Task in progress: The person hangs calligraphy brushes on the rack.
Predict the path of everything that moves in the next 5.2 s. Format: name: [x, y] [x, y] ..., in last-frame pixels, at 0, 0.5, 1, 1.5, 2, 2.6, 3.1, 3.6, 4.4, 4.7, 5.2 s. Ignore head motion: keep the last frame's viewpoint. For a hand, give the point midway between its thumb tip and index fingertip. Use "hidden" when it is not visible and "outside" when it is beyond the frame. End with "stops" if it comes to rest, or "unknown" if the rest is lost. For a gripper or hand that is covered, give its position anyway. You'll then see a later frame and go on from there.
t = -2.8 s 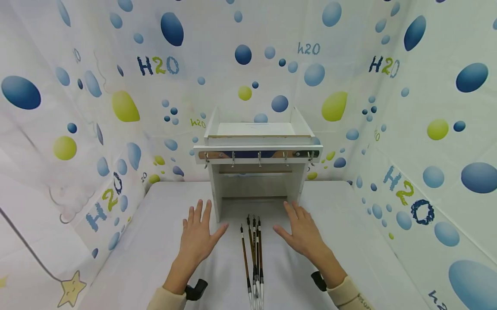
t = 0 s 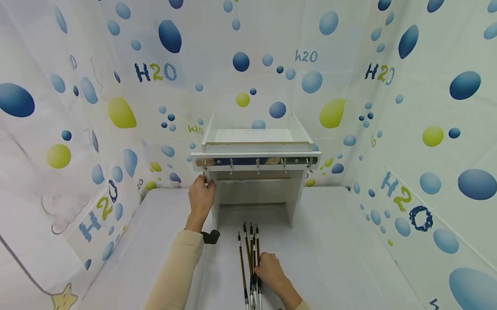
reddish-brown calligraphy brush: [259, 266] [266, 260] [281, 243] [290, 226] [302, 221] [302, 219] [301, 218] [302, 208] [302, 205] [301, 204] [302, 201]
right hand: [253, 267] [259, 261] [274, 244] [284, 230] [295, 223] [297, 220] [296, 219] [297, 213] [296, 207] [296, 207] [270, 234]

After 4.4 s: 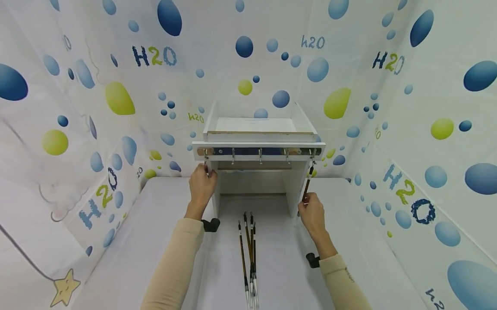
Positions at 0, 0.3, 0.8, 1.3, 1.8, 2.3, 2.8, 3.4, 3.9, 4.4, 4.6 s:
golden-brown calligraphy brush: [251, 254] [251, 254] [251, 254] [251, 254] [251, 254] [252, 256] [252, 258] [256, 248] [265, 236] [273, 226] [279, 222]
right hand: [297, 199] [298, 199] [271, 225] [255, 245] [247, 258] [247, 259] [248, 262] [253, 255] [261, 244] [269, 237] [273, 233]

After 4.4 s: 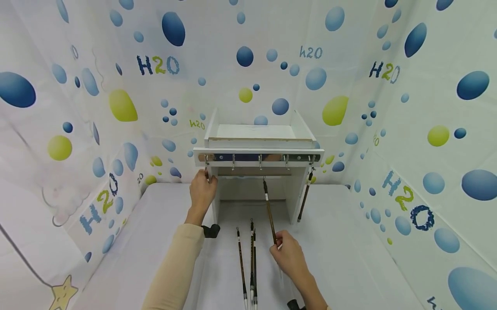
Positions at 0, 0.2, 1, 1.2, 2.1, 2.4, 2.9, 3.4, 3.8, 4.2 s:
golden-brown calligraphy brush: [273, 231] [279, 228] [286, 220] [286, 221] [284, 218] [283, 212] [282, 207] [282, 208] [282, 210] [282, 205]
right hand: [269, 243] [273, 238] [280, 236] [280, 236] [278, 232] [276, 226] [275, 218] [275, 220] [276, 222] [268, 230]

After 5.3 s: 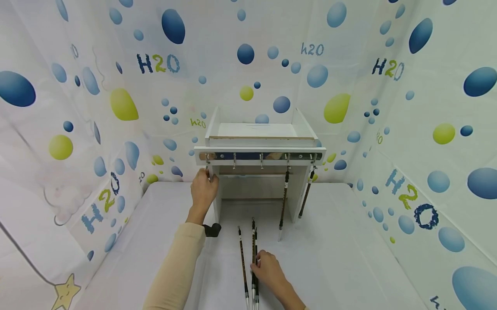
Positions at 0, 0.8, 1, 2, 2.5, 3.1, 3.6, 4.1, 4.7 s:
dark brown calligraphy brush: [254, 263] [251, 263] [250, 263] [249, 261] [253, 253] [259, 238] [263, 224] [264, 218] [263, 215]
right hand: [248, 263] [245, 269] [245, 270] [247, 270] [249, 262] [255, 249] [257, 242] [258, 236] [257, 232]

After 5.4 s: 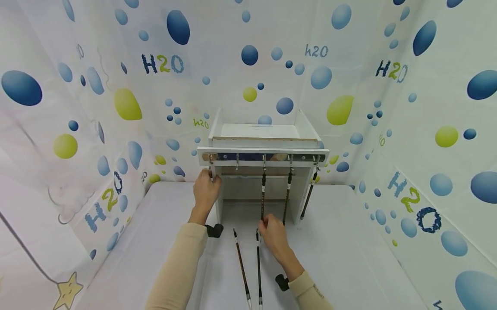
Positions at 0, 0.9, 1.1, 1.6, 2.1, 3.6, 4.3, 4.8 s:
left hand: [209, 175] [209, 176] [209, 175] [210, 175] [209, 175] [210, 178] [228, 240] [235, 257]
right hand: [256, 223] [254, 219] [254, 219] [258, 211] [283, 182] [313, 152] stops

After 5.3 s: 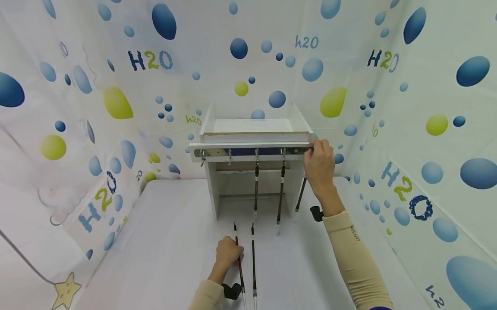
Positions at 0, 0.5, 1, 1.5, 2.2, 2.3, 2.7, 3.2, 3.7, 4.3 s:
brown calligraphy brush with white band: [240, 264] [237, 255] [235, 239] [231, 223] [228, 217] [228, 217] [227, 216] [226, 214] [227, 214] [228, 208]
left hand: [233, 250] [230, 234] [230, 217] [227, 204] [223, 197] stops

